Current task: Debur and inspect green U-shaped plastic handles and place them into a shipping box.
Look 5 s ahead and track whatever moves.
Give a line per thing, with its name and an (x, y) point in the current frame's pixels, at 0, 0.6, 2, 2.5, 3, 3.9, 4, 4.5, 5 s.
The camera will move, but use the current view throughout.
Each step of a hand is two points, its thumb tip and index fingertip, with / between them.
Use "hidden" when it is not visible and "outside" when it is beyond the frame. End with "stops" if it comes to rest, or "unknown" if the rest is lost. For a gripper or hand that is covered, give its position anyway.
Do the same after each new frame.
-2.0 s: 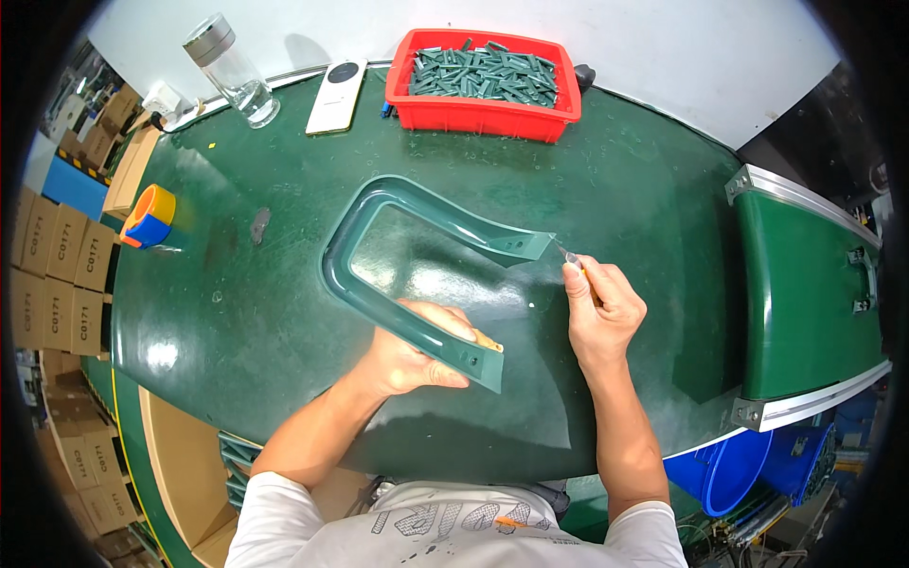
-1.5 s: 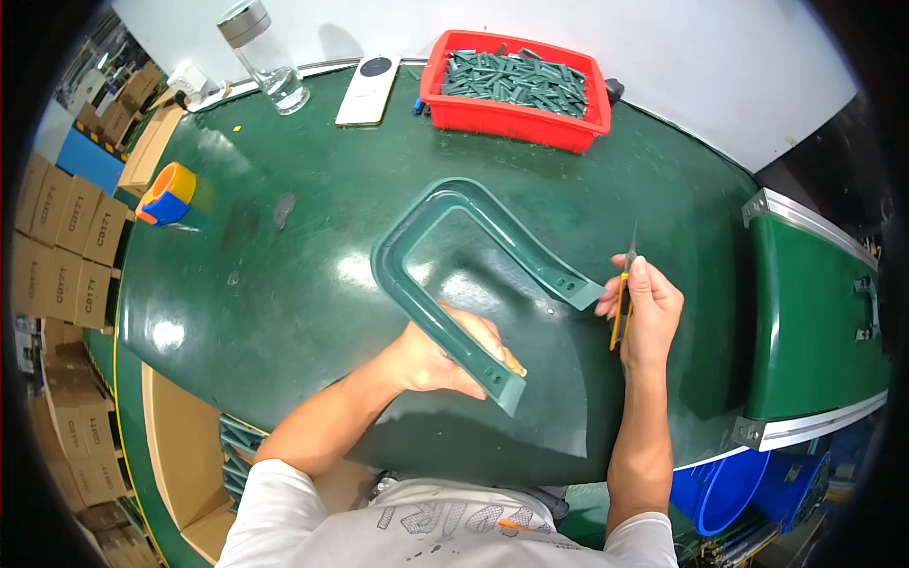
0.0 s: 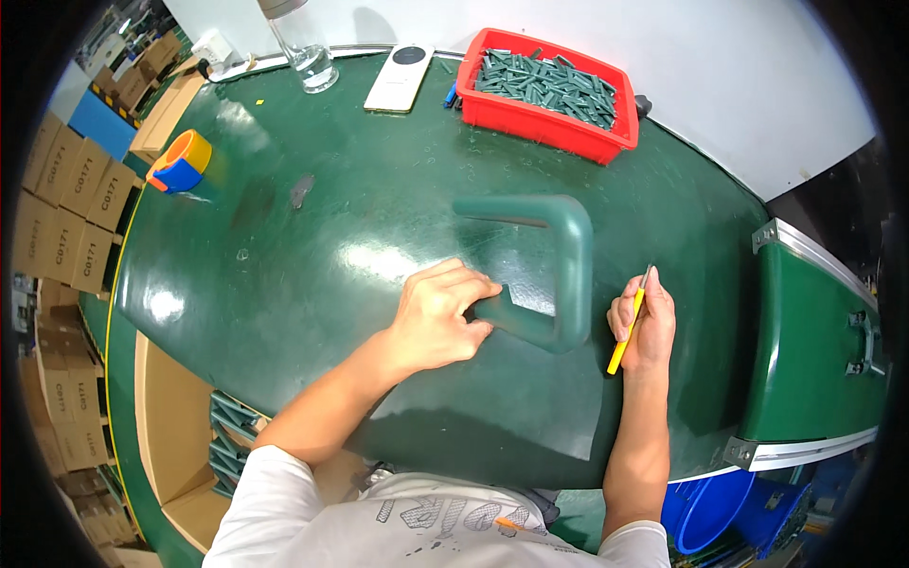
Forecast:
green U-shaped plastic handle: (572, 267) (572, 192) (563, 174) (562, 183) (560, 183) (116, 324) (143, 389) (263, 457) (270, 461)
yellow utility knife: (629, 324) (631, 322) (630, 322) (630, 323) (629, 324) (644, 312) stops
left hand: (477, 318)/(493, 291) (497, 310)/(495, 282) (488, 302)/(489, 267) (486, 305)/(491, 267) (487, 311)/(489, 268) (168, 369)/(167, 370) (184, 422)/(189, 424) (288, 484)/(293, 489) (296, 474)/(301, 482)

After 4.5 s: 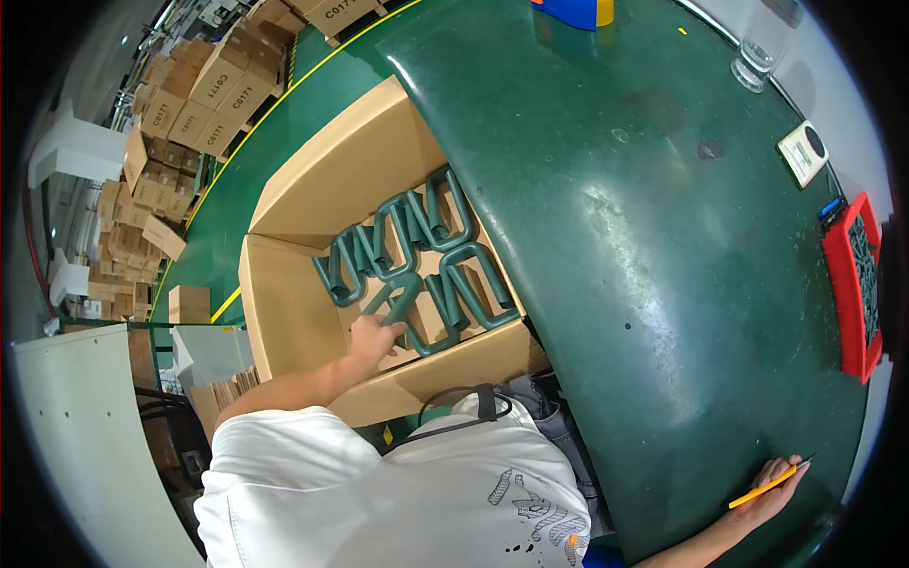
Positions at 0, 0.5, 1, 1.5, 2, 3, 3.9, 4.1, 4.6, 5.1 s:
green U-shaped plastic handle: hidden hidden hidden hidden hidden (815, 453) (793, 414) (786, 413) (785, 401) (796, 380)
yellow utility knife: (768, 484) (768, 485) (765, 489) (759, 466) hidden (802, 489) (785, 427) (779, 422) (790, 427) (743, 416)
left hand: (402, 325)/(399, 331) (413, 321)/(407, 330) (435, 322)/(426, 334) (491, 170)/(496, 184) (731, 386)/(704, 383) (739, 403)/(783, 363) (762, 375)/(760, 367) (761, 386)/(759, 375) (746, 386)/(751, 376) (743, 370)/(750, 356)
right hand: (805, 463)/(793, 456) (804, 464)/(793, 456) (803, 465)/(788, 460) (787, 437)/(774, 434) unknown

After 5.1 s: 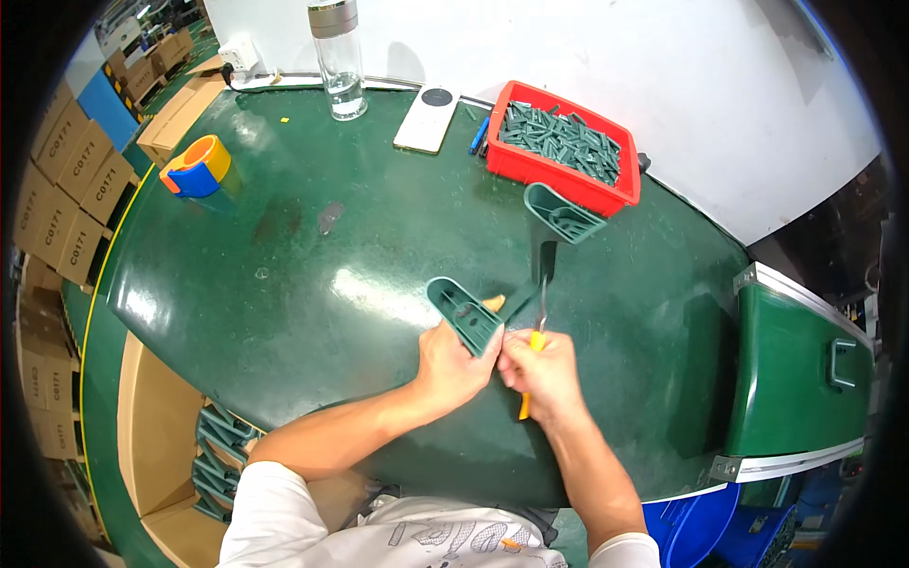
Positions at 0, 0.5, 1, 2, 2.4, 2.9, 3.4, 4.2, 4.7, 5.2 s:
green U-shaped plastic handle: (521, 304) (527, 362) (444, 302) (451, 258) (457, 262) (467, 279) (385, 251) (387, 257) (418, 290) (415, 261)
yellow utility knife: (534, 352) (668, 238) (591, 321) (553, 356) (551, 354) (555, 341) (552, 369) (550, 370) (552, 351) (546, 383)
left hand: (493, 330)/(485, 318) (497, 347)/(493, 326) (493, 332)/(494, 285) (501, 347)/(502, 323) (497, 348)/(502, 326) (498, 360)/(505, 338) (488, 367)/(491, 329) (492, 371)/(494, 336) (500, 411)/(510, 378) (502, 391)/(508, 353)
right hand: (506, 336)/(501, 345) (628, 213)/(635, 195) (571, 292)/(562, 313) (540, 352)/(548, 345) (535, 353)/(547, 347) (547, 338)/(555, 335) (541, 369)/(548, 363) (539, 370)/(544, 368) (544, 352)/(548, 348) (543, 378)/(546, 390)

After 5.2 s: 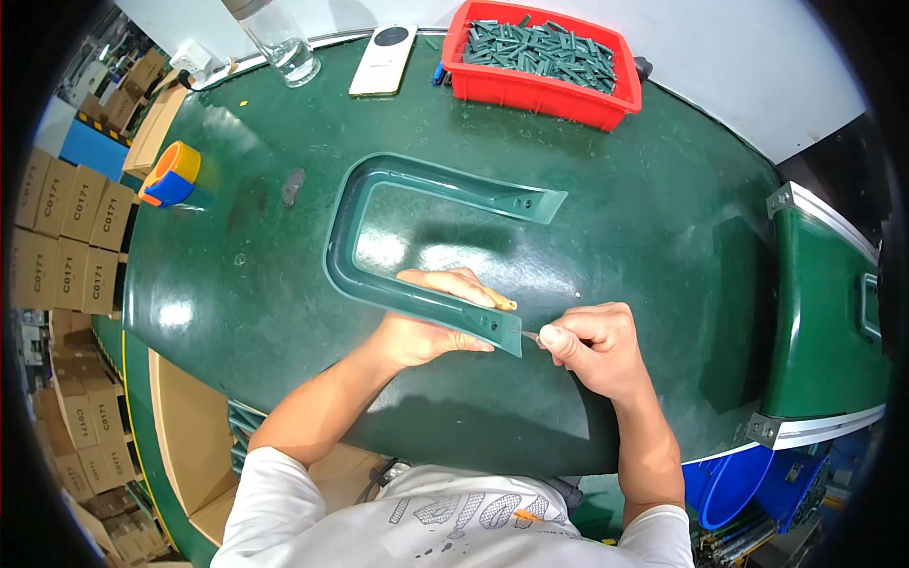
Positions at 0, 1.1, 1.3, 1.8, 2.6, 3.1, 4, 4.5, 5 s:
green U-shaped plastic handle: (348, 220) (365, 219) (367, 219) (370, 224) (383, 232) (385, 230) (366, 198) (362, 195) (137, 410)
yellow utility knife: (547, 339) (603, 274) (601, 273) (593, 273) (629, 313) (623, 325) (632, 305) (632, 302) (647, 295)
left hand: (492, 354)/(495, 307) (489, 377)/(496, 320) (488, 377)/(496, 326) (487, 389)/(494, 334) (485, 398)/(497, 353) (482, 400)/(497, 355) (408, 336)/(429, 273) (427, 331)/(444, 268) (223, 387)/(214, 376)
right hand: (540, 334)/(549, 346) (595, 282)/(597, 270) (595, 277)/(600, 266) (589, 275)/(594, 267) (633, 265)/(613, 293) (620, 283)/(604, 321) (636, 248)/(615, 277) (637, 247)/(616, 273) (654, 239)/(631, 251)

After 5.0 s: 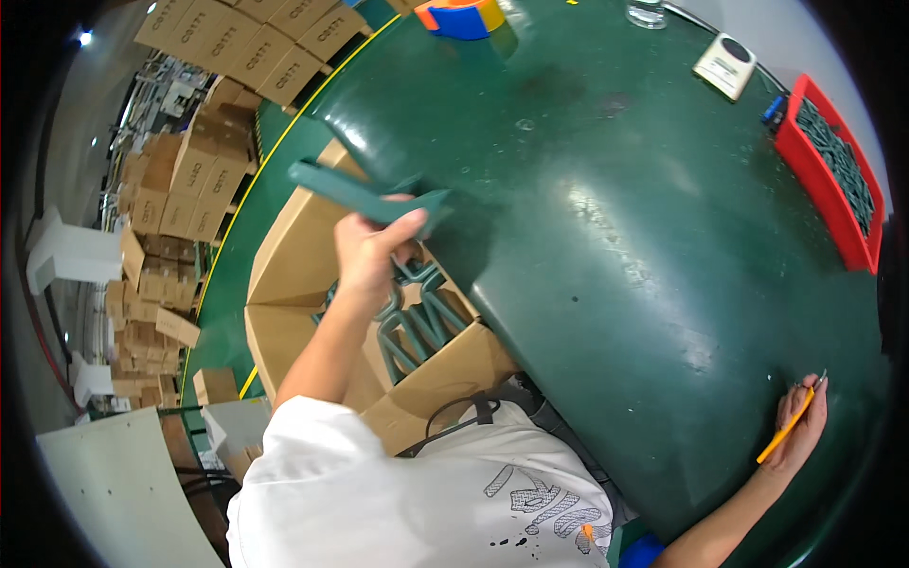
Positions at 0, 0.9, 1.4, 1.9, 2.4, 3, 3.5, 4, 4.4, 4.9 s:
green U-shaped plastic handle: (315, 176) (352, 363) (358, 340) (384, 401) (384, 401) hidden hidden hidden hidden hidden
yellow utility knife: (790, 420) (796, 419) (798, 419) (801, 416) (802, 409) (830, 361) (818, 377) (851, 431) hidden (826, 392)
left hand: (425, 222)/(416, 205) (385, 394)/(380, 395) (368, 393)/(365, 388) (348, 378)/(348, 371) (376, 354)/(375, 356) (323, 252)/(326, 252) (582, 191)/(583, 181) (772, 365)/(772, 367) (769, 363)/(768, 363) (807, 242)/(810, 238)
right hand: (823, 381)/(806, 377) (827, 379)/(811, 374) (827, 380)/(813, 374) (830, 376)/(816, 370) (833, 372)/(817, 364) (829, 367)/(844, 351) (809, 375)/(823, 363) (846, 439)/(853, 432) unknown

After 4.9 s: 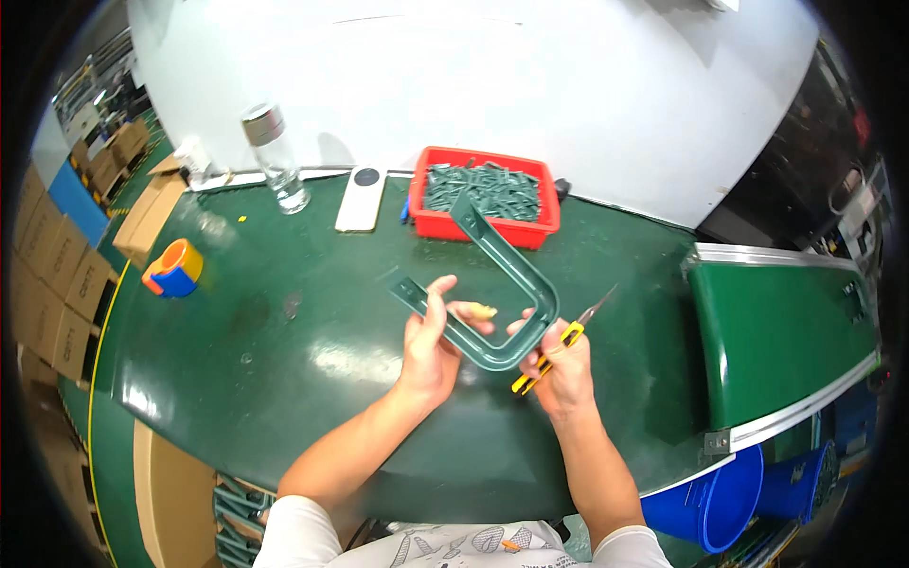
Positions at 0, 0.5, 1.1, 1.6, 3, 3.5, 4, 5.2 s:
green U-shaped plastic handle: (525, 338) (479, 367) (491, 346) (478, 336) (451, 276) (386, 271) (405, 284) (356, 290)
yellow utility knife: (560, 345) (542, 362) (551, 325) (562, 330) (544, 362) (507, 384) (507, 384) (519, 379)
left hand: (446, 300)/(457, 286) (450, 304)/(444, 295) (508, 370)/(503, 338) (495, 361)/(483, 329) (467, 369)/(457, 347) (440, 372)/(435, 344) (450, 380)/(444, 355) (445, 383)/(433, 348)
right hand: (555, 320)/(534, 312) (506, 354)/(511, 332) (512, 350)/(507, 347) (504, 358)/(502, 357) (526, 362)/(518, 357) (494, 386)/(504, 378) (493, 385)/(504, 378) (503, 381)/(515, 377)

